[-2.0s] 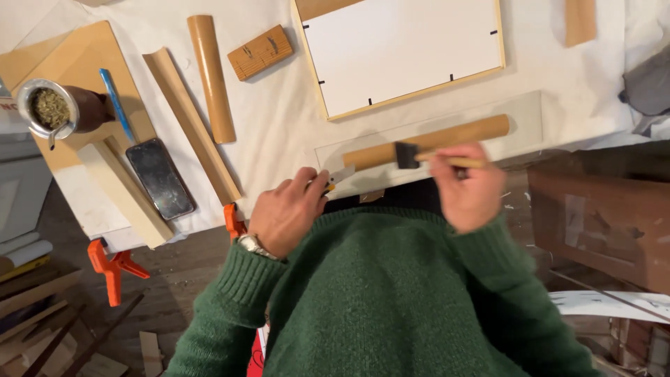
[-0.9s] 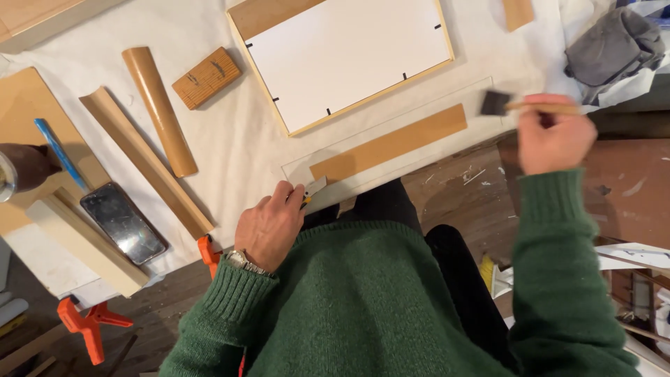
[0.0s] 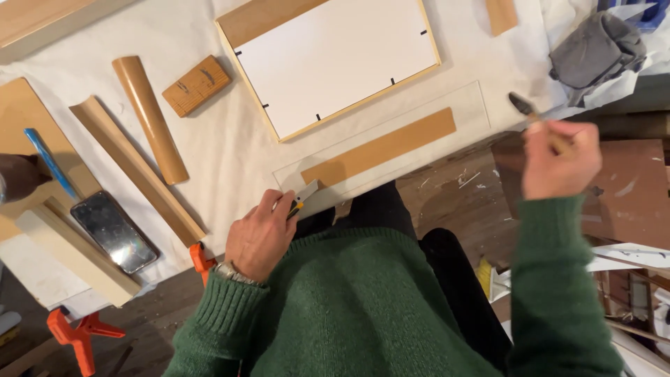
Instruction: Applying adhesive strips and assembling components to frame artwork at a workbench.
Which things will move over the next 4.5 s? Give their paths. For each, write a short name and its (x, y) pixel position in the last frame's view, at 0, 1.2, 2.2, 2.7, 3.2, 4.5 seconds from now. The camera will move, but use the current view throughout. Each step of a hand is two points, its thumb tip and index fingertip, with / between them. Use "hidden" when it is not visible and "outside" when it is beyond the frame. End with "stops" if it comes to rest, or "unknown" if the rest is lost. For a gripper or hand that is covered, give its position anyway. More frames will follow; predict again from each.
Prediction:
black foam brush with wooden handle: (539, 123) (387, 159) (314, 200) (319, 207) hidden outside
yellow and black utility knife: (294, 205) (224, 160) (246, 158) (249, 159) (172, 271) (172, 271)
left hand: (294, 217)/(288, 192) (250, 186)/(227, 151) (257, 186)/(230, 146) (260, 186)/(232, 147) (261, 194)/(247, 183) (354, 223)/(335, 216)
right hand: (521, 127)/(529, 129) (367, 168)/(377, 175) (345, 188)/(345, 187) (345, 199)/(347, 194) unknown

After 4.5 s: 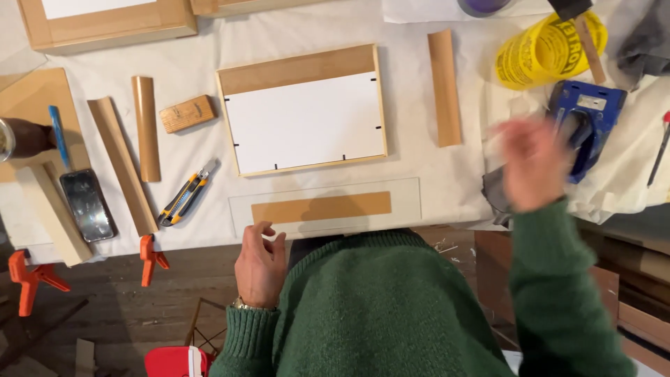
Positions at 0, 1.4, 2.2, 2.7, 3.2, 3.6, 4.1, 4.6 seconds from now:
long brown paper tape strip: (321, 207) (293, 215) (293, 151) (295, 150) (295, 151) (302, 149) (294, 150) (295, 149)
left hand: (284, 235)/(270, 224) (241, 245)/(229, 228) (225, 166)/(220, 159) (231, 169)/(219, 155) (233, 170)/(219, 157) (251, 193)/(238, 175) (291, 200)/(255, 164) (290, 199)/(257, 162)
right hand: (508, 136)/(508, 132) (359, 209)/(353, 203) (370, 139)/(376, 133) stops

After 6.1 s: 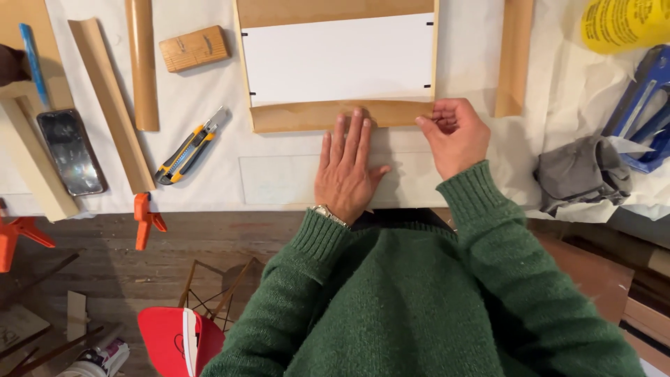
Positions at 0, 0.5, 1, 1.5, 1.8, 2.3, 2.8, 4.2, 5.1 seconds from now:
gray cloth rag: (582, 174) (582, 174) (582, 174) (582, 174) (554, 169) (664, 313) (339, 259) (400, 150) (360, 125)
left hand: (389, 167)/(366, 117) (398, 167)/(369, 118) (395, 177)/(366, 129) (250, 203)/(191, 176) (285, 190)/(241, 155) (283, 185)/(245, 142) (228, 142)/(225, 141) (231, 91)/(231, 112) (236, 91)/(236, 109)
right hand: (421, 118)/(435, 109) (427, 121)/(458, 99) (428, 123)/(462, 98) (486, 157)/(503, 139) (565, 178)/(606, 175) outside (340, 257)/(346, 244) (398, 123)/(411, 116) (374, 117)/(384, 105)

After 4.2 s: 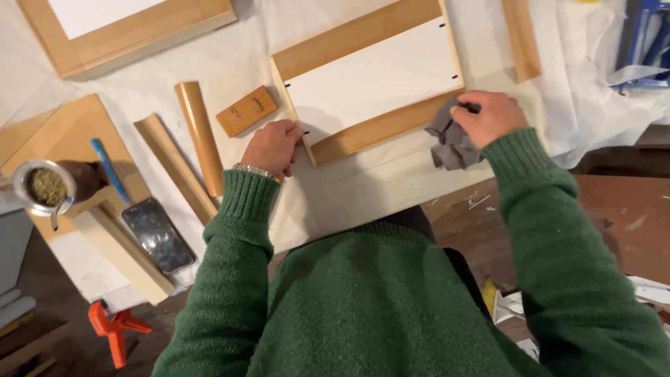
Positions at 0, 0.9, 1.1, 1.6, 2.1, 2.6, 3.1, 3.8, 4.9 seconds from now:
wooden picture frame with white backing: (367, 75) (367, 75) (367, 75) (367, 75) (367, 75) (367, 75) (367, 75) (367, 75) (389, 74)
gray cloth rag: (453, 136) (411, 125) (417, 123) (397, 147) (321, 168) (320, 171) (588, 108) (626, 104) (626, 104)
left hand: (297, 129)/(298, 148) (302, 127)/(302, 144) (302, 129)/(303, 144) (300, 133)/(301, 145) (296, 131)/(295, 144) (299, 130)/(299, 141) (285, 125)/(289, 137) (287, 114)/(272, 114) (390, 37)/(354, 25)
right hand: (453, 112)/(461, 102) (428, 114)/(433, 100) (435, 107)/(439, 93) (383, 133)/(383, 121) (324, 172)/(323, 160) (333, 170)/(330, 158) (591, 100)/(615, 93) (469, 93)/(487, 84) (440, 116)/(434, 147)

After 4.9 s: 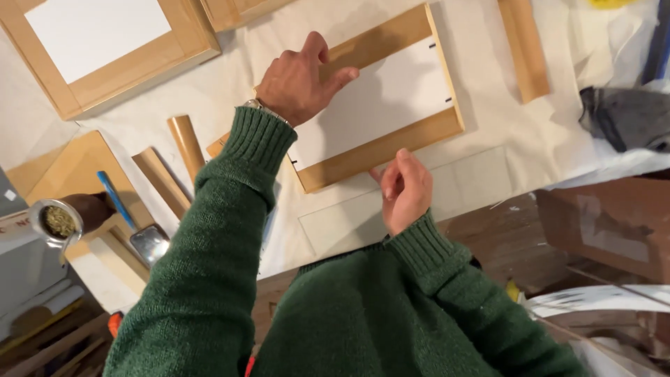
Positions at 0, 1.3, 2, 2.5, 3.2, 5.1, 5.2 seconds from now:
black foam brush with wooden handle: hidden outside hidden hidden hidden hidden (666, 79)
yellow and black utility knife: (232, 235) (232, 235) (232, 235) (234, 257) (241, 263) (266, 224) (280, 232)
short brown paper tape strip: (522, 46) (489, 39) (392, 196) (387, 192) stops
wooden picture frame with white backing: (361, 101) (339, 98) stops
left hand: (354, 71)/(319, 56) (264, 200)/(256, 198) (243, 253)/(235, 248) (241, 273)/(229, 269) (240, 271)/(230, 268) (264, 238)/(250, 217) (272, 249)/(258, 223)
right hand: (406, 151)/(400, 182) (494, 102)/(513, 92) (445, 215)/(438, 204) (428, 200)/(419, 185) (507, 170)/(513, 156) unknown

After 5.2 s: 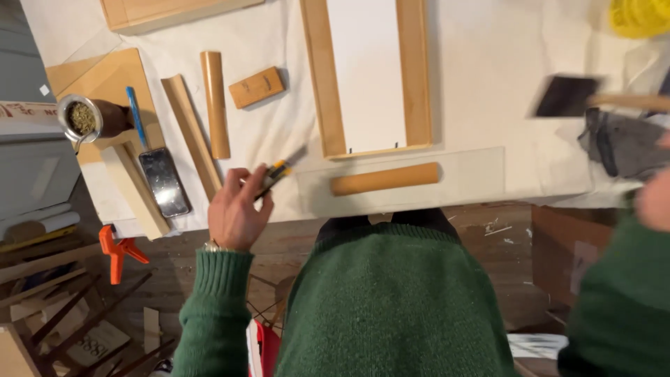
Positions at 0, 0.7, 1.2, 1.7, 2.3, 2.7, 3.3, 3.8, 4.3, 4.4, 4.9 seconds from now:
black foam brush with wooden handle: (602, 99) (365, 201) (389, 191) (461, 184) (436, 219) (392, 203) (420, 206) (415, 206) (354, 224) (397, 212) (358, 230)
yellow and black utility knife: (274, 175) (290, 207) (290, 205) (291, 203) (328, 179) (350, 168) (388, 149) hidden hidden hidden hidden
left hand: (266, 192)/(260, 166) (282, 220)/(292, 194) (284, 217)/(293, 193) (283, 217)/(293, 192) (314, 188)/(329, 164) (415, 162)/(411, 149) (372, 142)/(367, 136) (421, 174)/(421, 162) (427, 167)/(424, 159) (432, 168)/(426, 162) (431, 169)/(430, 161)
right hand: (620, 119)/(621, 115) (376, 210)/(376, 203) (417, 192)/(424, 194) (498, 183)/(502, 192) (432, 226)/(451, 241) (376, 225)/(381, 222) (405, 225)/(408, 231) (402, 215)/(411, 211) (348, 243)/(348, 239) (387, 222)/(392, 230) (357, 228)/(354, 235)

